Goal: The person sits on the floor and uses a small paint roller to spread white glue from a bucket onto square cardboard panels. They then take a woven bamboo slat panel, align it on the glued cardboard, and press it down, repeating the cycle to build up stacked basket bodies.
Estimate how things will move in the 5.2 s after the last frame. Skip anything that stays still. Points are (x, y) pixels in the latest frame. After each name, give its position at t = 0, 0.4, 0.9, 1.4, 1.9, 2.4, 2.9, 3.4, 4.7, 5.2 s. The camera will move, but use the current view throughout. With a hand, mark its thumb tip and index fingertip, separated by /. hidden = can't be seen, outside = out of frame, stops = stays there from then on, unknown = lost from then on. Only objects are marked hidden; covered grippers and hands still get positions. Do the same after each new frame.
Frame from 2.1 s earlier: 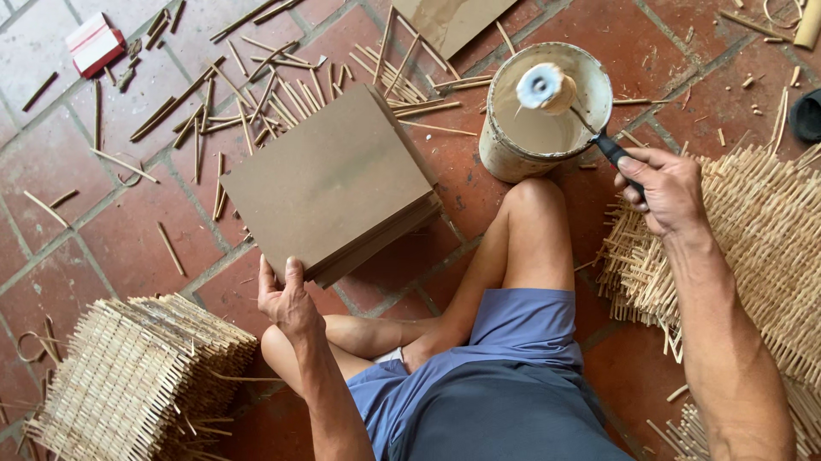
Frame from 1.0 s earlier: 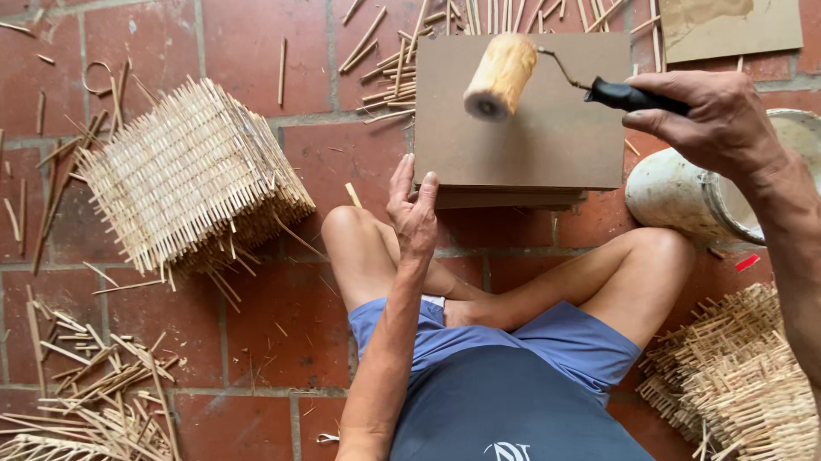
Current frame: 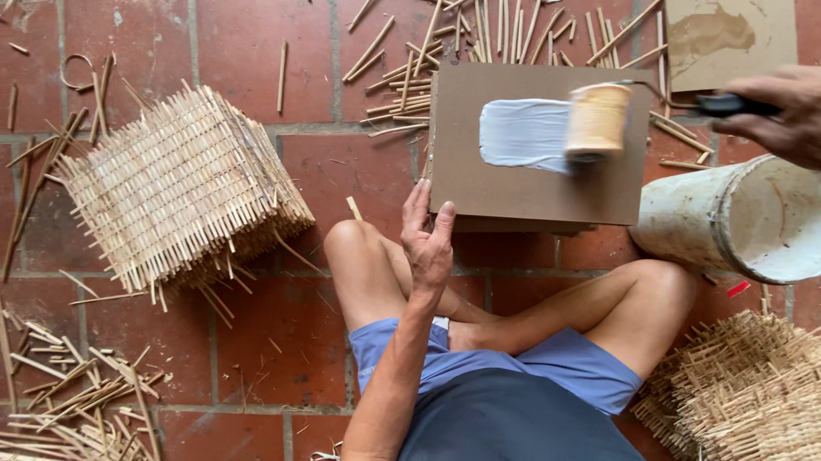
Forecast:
small paint roller with black handle: (598, 122) (480, 85) (588, 83) (475, 76) (636, 99) (451, 119) (631, 135) (445, 160) (626, 213) (484, 192)
left hand: (449, 205)/(429, 179) (448, 209)/(428, 183) (446, 209)/(425, 184) (445, 207)/(426, 182) (444, 204)/(422, 181) (445, 207)/(422, 187) (436, 207)/(419, 188) (414, 224)/(406, 204) stops
right hand: (711, 124)/(717, 100) (598, 71)/(606, 55) (699, 86)/(703, 77) (587, 69)/(591, 42) (694, 113)/(711, 96) (561, 117)/(567, 88) (704, 147)/(723, 133) (552, 157)/(561, 126) (684, 217)/(713, 193) (594, 199)/(612, 176)

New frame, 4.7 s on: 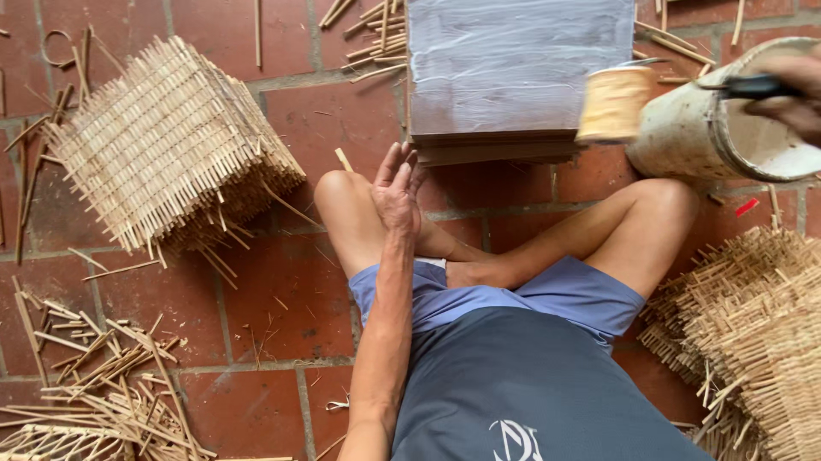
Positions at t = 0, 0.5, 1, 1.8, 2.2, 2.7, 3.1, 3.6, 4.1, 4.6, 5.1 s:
small paint roller with black handle: (616, 105) (465, 106) (538, 61) (385, 32) (644, 10) outside outside (798, 151) (791, 190) stops
woven bamboo slat panel: (770, 352) (770, 352) (770, 352) (770, 352) (770, 352) (770, 352) (770, 352) (770, 352) (770, 352) (770, 352) (794, 410)
left hand: (406, 166)/(397, 145) (406, 164)/(400, 145) (405, 168)/(401, 148) (404, 167)/(403, 148) (400, 171)/(399, 153) (401, 169)/(400, 152) (393, 173)/(394, 155) (443, 205)/(442, 190) (552, 268)/(560, 251) (753, 339)/(790, 338) (758, 344)/(753, 339)
right hand: (679, 102)/(708, 70) (582, 99)/(600, 72) (640, 65)/(652, 28) (496, 12)/outside (722, 4)/outside outside outside (753, 256)/(774, 244) (740, 386)/(750, 363) outside outside

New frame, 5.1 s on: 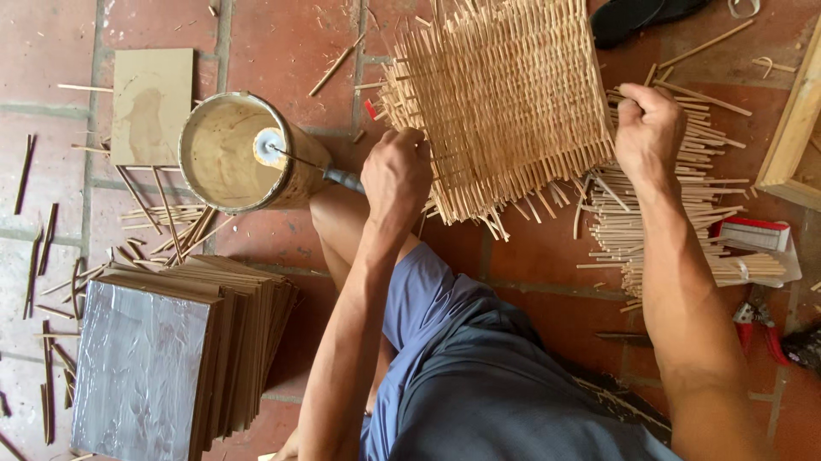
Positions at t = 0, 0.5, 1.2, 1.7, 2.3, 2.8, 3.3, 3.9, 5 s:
woven bamboo slat panel: (507, 102) (506, 103) (540, 62) (281, 128) (190, 279) (204, 281) (205, 273) (207, 285) (302, 299)
left hand: (417, 147)/(416, 147) (417, 134)/(421, 129) (410, 140)/(410, 124) (156, 305)/(139, 288) (104, 423)/(93, 416) (119, 413)/(114, 405) (125, 406)/(119, 399) (128, 424)/(130, 418) (219, 429)/(212, 426)
right hand: (628, 103)/(620, 86) (602, 96)/(596, 86) (654, 71)/(652, 55) (278, 60)/(271, 33) (128, 238)/(113, 232) (166, 234)/(164, 230) (166, 230)/(166, 222) (174, 236)/(176, 235) (270, 265)/(268, 254)

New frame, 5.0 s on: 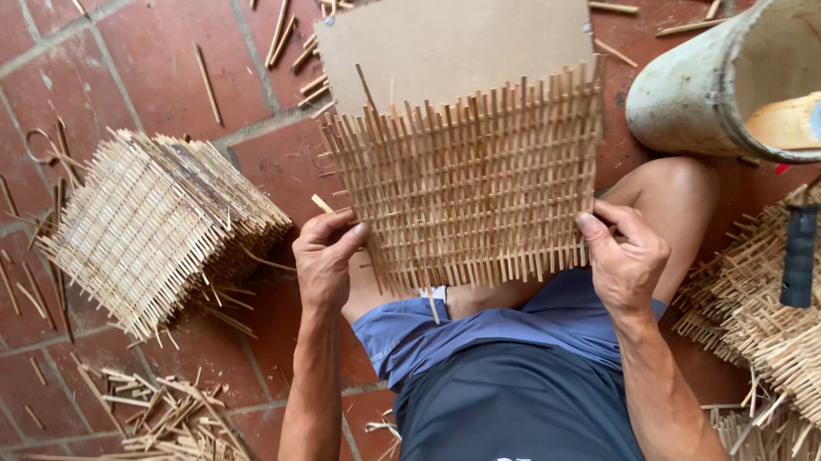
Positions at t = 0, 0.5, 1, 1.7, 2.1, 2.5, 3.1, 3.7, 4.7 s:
woven bamboo slat panel: (468, 182) (472, 184) (500, 172) (474, 183) (466, 182) (476, 182) (496, 166) (478, 191) (257, 221)
left hand: (362, 225)/(356, 211) (364, 232)/(359, 220) (370, 218)/(365, 204) (365, 224)/(362, 214) (360, 224)/(357, 216) (361, 220)/(357, 211) (369, 206)/(371, 191) (332, 224)/(332, 201) (191, 318)/(181, 302)
right hand: (583, 215)/(592, 203) (576, 215)/(593, 207) (588, 205)/(598, 196) (586, 218)/(599, 197) (578, 218)/(589, 196) (586, 209)/(590, 199) (610, 201)/(608, 184) (616, 190)/(616, 164) (396, 197)/(382, 180)

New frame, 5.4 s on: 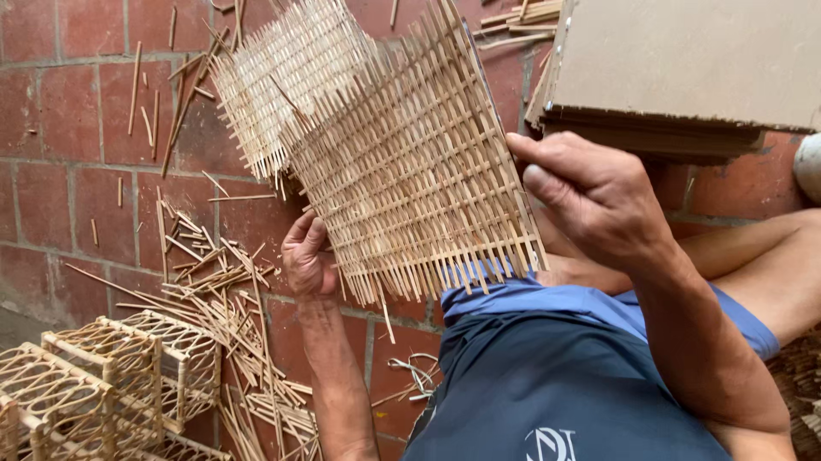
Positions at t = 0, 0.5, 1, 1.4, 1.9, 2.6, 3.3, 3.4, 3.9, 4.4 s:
woven bamboo slat panel: (417, 173) (382, 168) (267, 85) (295, 75) (297, 70) (295, 68) (296, 64) (300, 64) (297, 81) (297, 81)
left hand: (315, 224)/(311, 213) (298, 233)/(292, 221) (204, 137)/(193, 133) (228, 103)/(215, 103) (238, 104)/(226, 101) (247, 108)/(231, 104) (239, 65)/(245, 61) (258, 68)/(252, 71) (330, 65)/(266, 38) (265, 48)/(244, 81)
right hand: (525, 174)/(513, 134) (493, 147)/(487, 108) (360, 56)/(355, 49) (365, 42)/(355, 23) (367, 42)/(357, 21) (371, 42)/(358, 24) (357, 26)/(343, 39) (350, 28)/(339, 41) (424, 63)/(431, 72) (440, 119)/(452, 109)

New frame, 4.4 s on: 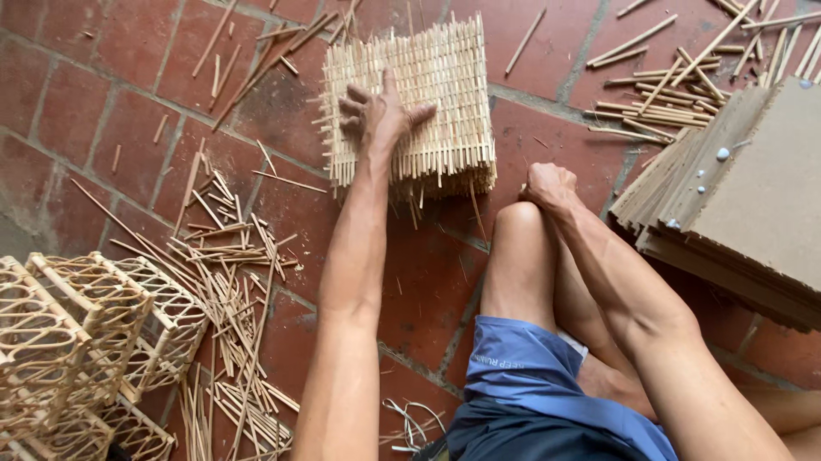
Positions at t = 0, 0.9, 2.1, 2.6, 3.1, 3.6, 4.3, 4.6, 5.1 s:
short flat bamboo strip: (523, 190) (554, 189) stops
left hand: (384, 69)/(344, 88) (429, 99)/(429, 114) (649, 277)/(669, 246) (647, 277)/(658, 244) (639, 269)/(646, 236) (640, 268)/(647, 235) (621, 254)/(626, 230) (645, 263)/(648, 235) (657, 260)/(662, 232)
right hand: (519, 192)/(533, 186) outside/(757, 442) outside outside outside outside outside outside outside

